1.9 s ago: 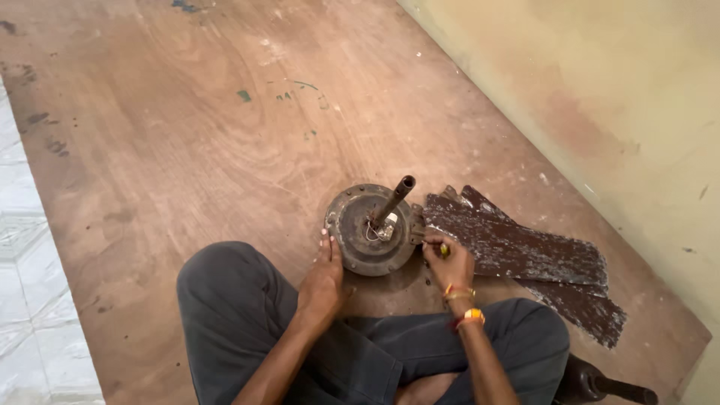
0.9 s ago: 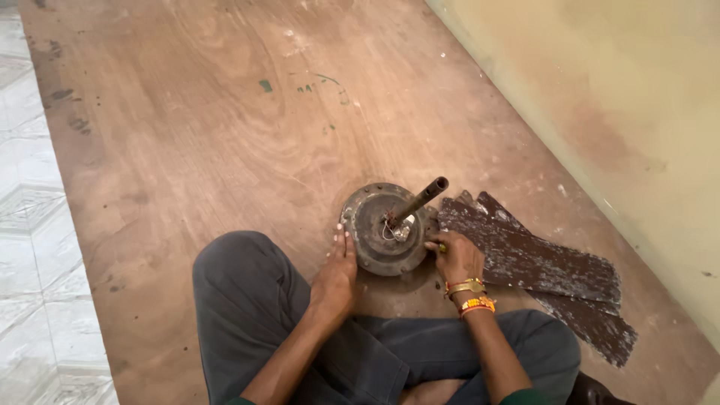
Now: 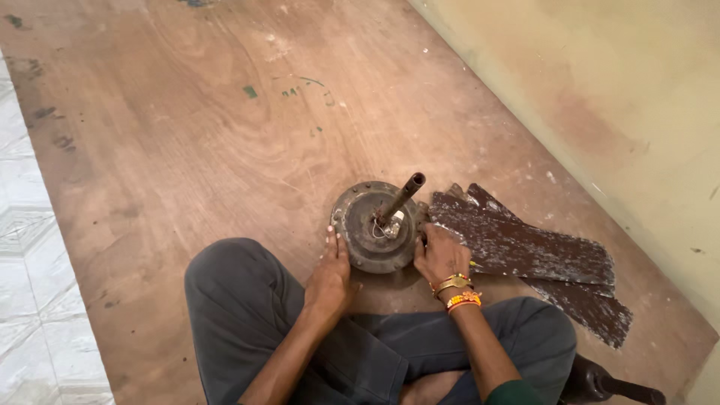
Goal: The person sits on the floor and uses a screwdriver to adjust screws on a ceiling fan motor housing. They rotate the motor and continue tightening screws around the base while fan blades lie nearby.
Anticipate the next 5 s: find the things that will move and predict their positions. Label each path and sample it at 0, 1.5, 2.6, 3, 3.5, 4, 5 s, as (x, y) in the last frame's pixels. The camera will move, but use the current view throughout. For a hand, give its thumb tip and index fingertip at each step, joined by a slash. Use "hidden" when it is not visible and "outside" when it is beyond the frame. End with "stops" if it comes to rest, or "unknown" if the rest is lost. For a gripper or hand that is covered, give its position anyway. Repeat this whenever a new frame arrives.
small yellow screwdriver: (470, 264) hidden (481, 295) (438, 293) (452, 222) hidden hidden
right hand: (417, 240)/(425, 232) (415, 236)/(428, 239) (437, 287)/(435, 286) (429, 285)/(429, 276) (429, 222)/(432, 213) (425, 231)/(421, 221) (429, 208)/(433, 229)

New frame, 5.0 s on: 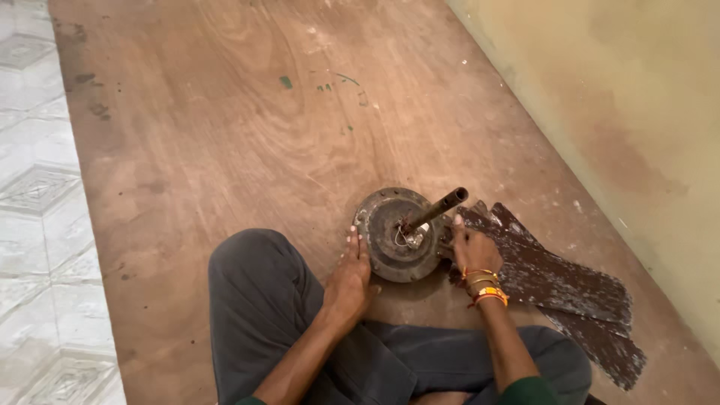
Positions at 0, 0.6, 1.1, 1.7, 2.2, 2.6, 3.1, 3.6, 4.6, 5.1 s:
small yellow screwdriver: hidden hidden (473, 247) (465, 250) (463, 250) (455, 250) stops
right hand: (455, 221)/(455, 242) (450, 228)/(456, 244) (486, 247)/(494, 238) (475, 247)/(484, 238) (470, 247)/(481, 234) (459, 248)/(467, 222) (461, 243)/(473, 218) (470, 250)/(475, 224) (466, 249)/(473, 219) (461, 246)/(476, 222)

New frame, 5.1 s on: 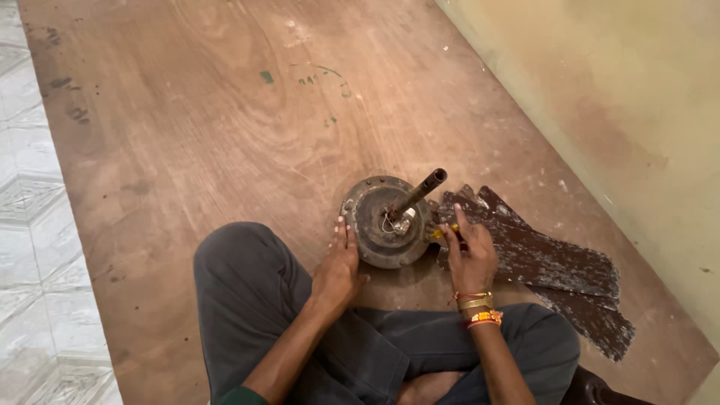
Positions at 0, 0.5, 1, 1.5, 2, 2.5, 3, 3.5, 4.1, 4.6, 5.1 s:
left hand: (366, 277)/(347, 223) (365, 278)/(347, 223) (370, 271)/(336, 220) (355, 244)/(348, 238) (353, 239)/(353, 238) (360, 246)/(351, 235) (362, 247)/(352, 237) (363, 250)/(351, 239) (360, 247)/(346, 235) (361, 247)/(347, 237) (362, 247)/(354, 250)
right hand: (446, 230)/(460, 205) (452, 231)/(451, 206) (444, 230)/(457, 209) (451, 229)/(460, 220) (450, 231)/(452, 214) (449, 235)/(458, 214) (450, 233)/(450, 207) (442, 226)/(454, 226) (449, 237)/(456, 229) (448, 240)/(448, 231) (446, 245)/(445, 239)

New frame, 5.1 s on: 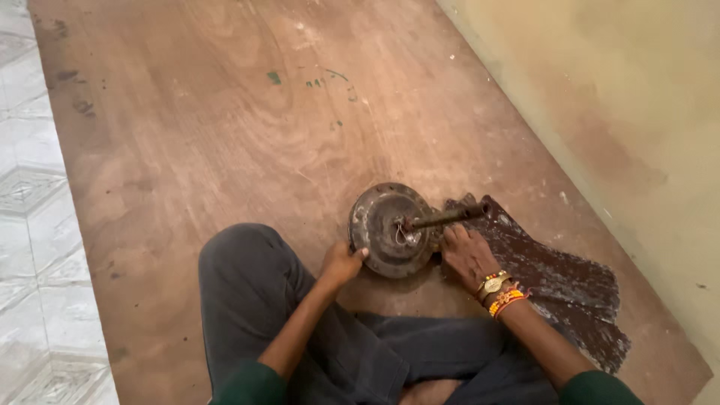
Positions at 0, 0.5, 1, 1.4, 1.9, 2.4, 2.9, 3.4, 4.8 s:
right hand: (452, 251)/(451, 245) (452, 248)/(452, 245) (458, 244)/(458, 234) (458, 241)/(458, 231) (452, 234)/(462, 227) (452, 233)/(461, 226) (461, 236)/(462, 227) (456, 238)/(463, 226) (456, 243)/(463, 222)

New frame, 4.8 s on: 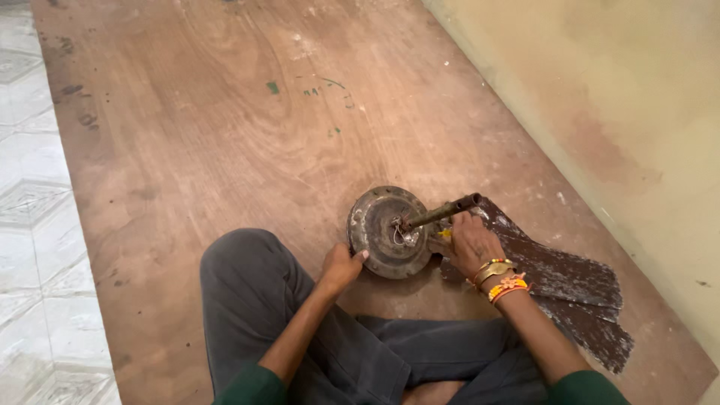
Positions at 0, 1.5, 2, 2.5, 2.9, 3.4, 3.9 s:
round metal ceiling fan motor with downrod: (391, 232) (390, 232) (390, 232) (390, 232) (389, 232) (388, 231) (414, 229)
small yellow screwdriver: (446, 234) (440, 233) (441, 232) (438, 229) (438, 232) (436, 229) (434, 281)
left hand: (364, 251)/(351, 252) (364, 250)/(355, 249) (364, 253)/(352, 255) (364, 251)/(354, 255) (364, 251)/(353, 255) (362, 249)/(356, 254) (422, 218)/(399, 172)
right hand: (452, 242)/(458, 221) (457, 230)/(450, 209) (457, 233)/(452, 225) (434, 241)/(453, 238) (455, 234)/(444, 218) (439, 228)/(452, 229) (420, 273)/(417, 283)

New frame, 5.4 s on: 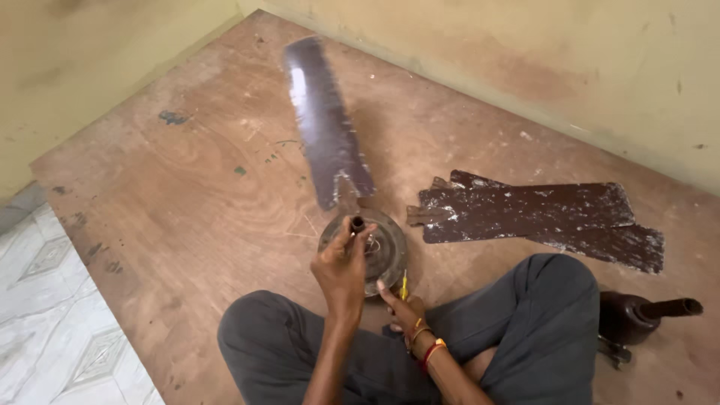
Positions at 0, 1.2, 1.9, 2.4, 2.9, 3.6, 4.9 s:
round metal ceiling fan motor with downrod: (366, 251) (360, 286) (351, 268) (346, 266) stops
small yellow screwdriver: (404, 288) (437, 269) (423, 248) (417, 242) (406, 244) (405, 246) (398, 245)
dark brown fan blade with chipped paint: (325, 124) (251, 200) (252, 180) (248, 184) (248, 188) (248, 188) (241, 194)
left hand: (361, 233)/(353, 214) (361, 250)/(352, 230) (350, 250)/(346, 232) stops
right hand: (379, 285)/(391, 304) (441, 273)/(437, 266) (431, 244)/(432, 229) (429, 240)/(428, 221) (414, 247)/(408, 228) (414, 240)/(409, 228) (398, 243)/(398, 216)

